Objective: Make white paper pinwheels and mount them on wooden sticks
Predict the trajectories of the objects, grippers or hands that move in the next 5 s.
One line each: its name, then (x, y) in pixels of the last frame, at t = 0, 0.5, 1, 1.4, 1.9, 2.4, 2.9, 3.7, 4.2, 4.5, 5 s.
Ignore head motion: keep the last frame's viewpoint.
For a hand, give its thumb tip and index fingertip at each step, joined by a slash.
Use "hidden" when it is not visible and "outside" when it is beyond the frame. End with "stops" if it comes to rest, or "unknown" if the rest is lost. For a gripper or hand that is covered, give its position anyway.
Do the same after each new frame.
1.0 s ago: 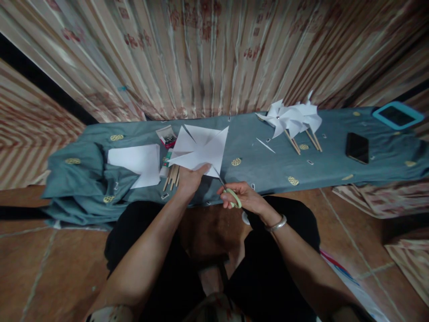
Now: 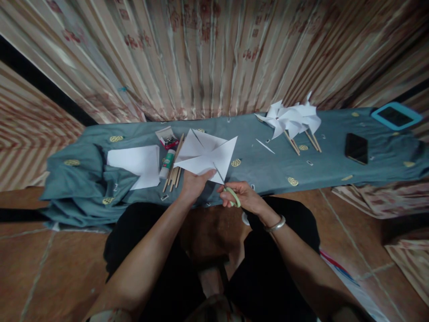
white paper square with diagonal cuts: (207, 155) (209, 157) (211, 158) (209, 159) (204, 158) (209, 159) (211, 166) stops
scissors with light green handles: (228, 189) (227, 187) (227, 186) (227, 186) (228, 186) (260, 171) (250, 162) (242, 165) (247, 162) stops
green and white glue stick: (169, 159) (169, 159) (169, 159) (169, 159) (169, 159) (169, 159) (169, 159) (167, 161) (207, 172) (224, 181) (238, 169)
translucent white glue stick cap: (164, 173) (164, 173) (164, 173) (164, 173) (164, 173) (164, 173) (164, 173) (182, 179) (197, 184) (212, 188) (161, 165)
left hand: (215, 170)/(207, 159) (218, 172)/(211, 167) (219, 173)/(212, 168) (219, 173)/(212, 168) (214, 170)/(208, 165) (221, 175)/(212, 166) (212, 185)/(204, 176) (168, 171)/(167, 164) (202, 183)/(202, 173) (220, 193)/(219, 181) (170, 164)/(168, 158)
right hand: (218, 197)/(218, 197) (219, 196)/(219, 197) (219, 196)/(221, 196) (218, 196)/(223, 197) (223, 199)/(225, 199) (250, 177)/(257, 167) (248, 168)/(255, 157) (243, 168)/(246, 165) (226, 179)/(221, 171) (227, 181)/(225, 180) (240, 164)/(242, 168)

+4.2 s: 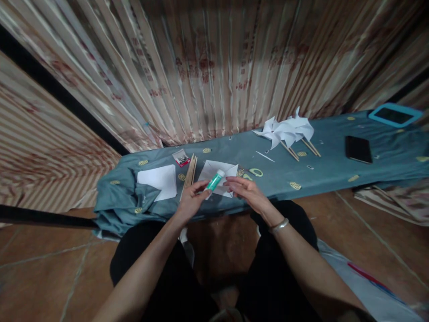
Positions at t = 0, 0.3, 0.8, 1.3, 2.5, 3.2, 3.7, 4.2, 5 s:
green and white glue stick: (215, 182) (229, 187) (241, 177) (240, 177) (231, 166) (228, 167) (226, 166) stops
translucent white glue stick cap: (207, 191) (220, 194) (178, 179) hidden (179, 179) stops
left hand: (211, 190)/(211, 183) (226, 197)/(226, 188) (185, 178)/(184, 173) (185, 178)/(185, 169) (228, 199)/(228, 185) stops
right hand: (229, 185)/(226, 180) (231, 186)/(230, 187) (242, 172)/(245, 176) (242, 171)/(245, 176) (226, 166)/(228, 168) (222, 168)/(226, 170) (219, 169)/(223, 168) (216, 171)/(221, 171) (218, 172)/(223, 173)

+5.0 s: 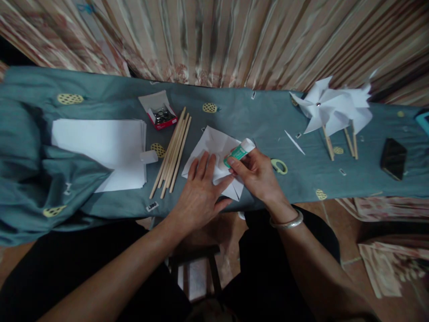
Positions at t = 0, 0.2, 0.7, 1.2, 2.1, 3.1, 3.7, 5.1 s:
white paper square with diagonal cuts: (217, 159) (217, 159) (217, 159) (217, 159) (217, 160) (228, 178) stops
green and white glue stick: (239, 153) (240, 153) (244, 152) (244, 150) (239, 152) (255, 151) (245, 155) (228, 162)
translucent white glue stick cap: (149, 157) (149, 157) (149, 157) (149, 157) (149, 157) hidden (177, 160) (202, 170)

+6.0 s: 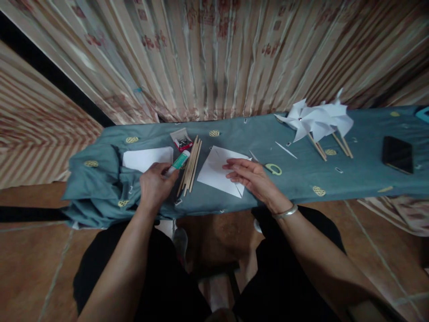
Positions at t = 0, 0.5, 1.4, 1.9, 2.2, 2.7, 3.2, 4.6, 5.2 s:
white paper square with diagonal cuts: (222, 170) (222, 170) (227, 162) (223, 158) (222, 157) (221, 157) (221, 157) stops
scissors with light green handles: (263, 163) (263, 163) (263, 163) (263, 163) (263, 163) (263, 163) (263, 163) (263, 163) (266, 174)
translucent white glue stick cap: (170, 171) (174, 173) (179, 176) stops
left hand: (176, 170)/(174, 166) (179, 172)/(171, 173) (225, 187)/(228, 184) (223, 184)/(229, 176) (223, 183)/(228, 180) (222, 182)/(227, 180) (223, 182)/(227, 180) (219, 179)/(221, 176) (217, 179)/(222, 175)
right hand: (232, 167)/(228, 162) (251, 165)/(245, 162) (242, 185)/(234, 179) (232, 176)/(231, 177) (231, 174)/(230, 173) (235, 177)/(226, 171) (235, 178)/(223, 168) (246, 163)/(241, 151) (263, 163)/(258, 152)

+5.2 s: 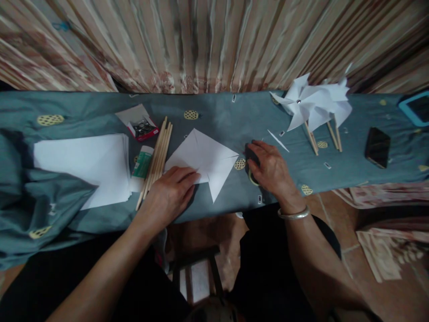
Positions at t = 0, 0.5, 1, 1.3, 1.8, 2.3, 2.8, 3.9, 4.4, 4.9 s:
white paper square with diagonal cuts: (202, 160) (204, 163) (218, 172) (218, 172) (216, 169) (213, 166) stops
scissors with light green handles: (255, 174) (267, 165) stops
left hand: (194, 185)/(201, 177) (193, 185)/(201, 176) (192, 174)/(205, 168) (219, 201)/(221, 192) (216, 200)/(217, 199) (215, 201)/(220, 191) (217, 202)/(219, 197) stops
right hand: (251, 160)/(246, 145) (232, 153)/(230, 145) (243, 189)/(241, 178) (251, 184)/(239, 177) (238, 192)/(230, 185) (225, 182)/(224, 183) (223, 180)/(222, 182) (222, 180)/(217, 179) (220, 180)/(213, 176) (220, 181)/(210, 176)

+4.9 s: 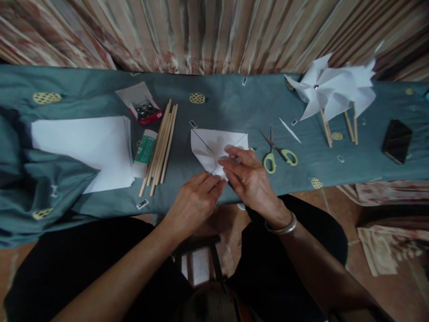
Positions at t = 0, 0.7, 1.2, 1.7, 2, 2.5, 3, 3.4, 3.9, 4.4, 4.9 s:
white paper square with diagonal cuts: (216, 152) (216, 152) (217, 153) (222, 153) (224, 159) (226, 162) (224, 156) (224, 160) (221, 159) stops
left hand: (221, 190)/(223, 187) (221, 191)/(224, 187) (220, 191)/(223, 186) (218, 190)/(225, 180) (204, 180)/(213, 172) (205, 170)/(214, 159) (224, 188)/(226, 185) (223, 193)/(225, 192) (223, 195)/(230, 189) stops
right hand: (226, 169)/(216, 165) (226, 180)/(212, 165) (233, 176)/(218, 159) (242, 143)/(239, 132) (252, 150)/(250, 140) (257, 168)/(253, 160) (254, 169)/(238, 162) (241, 181)/(238, 179) (232, 173)/(227, 167) (233, 174)/(226, 172) (232, 174)/(224, 173)

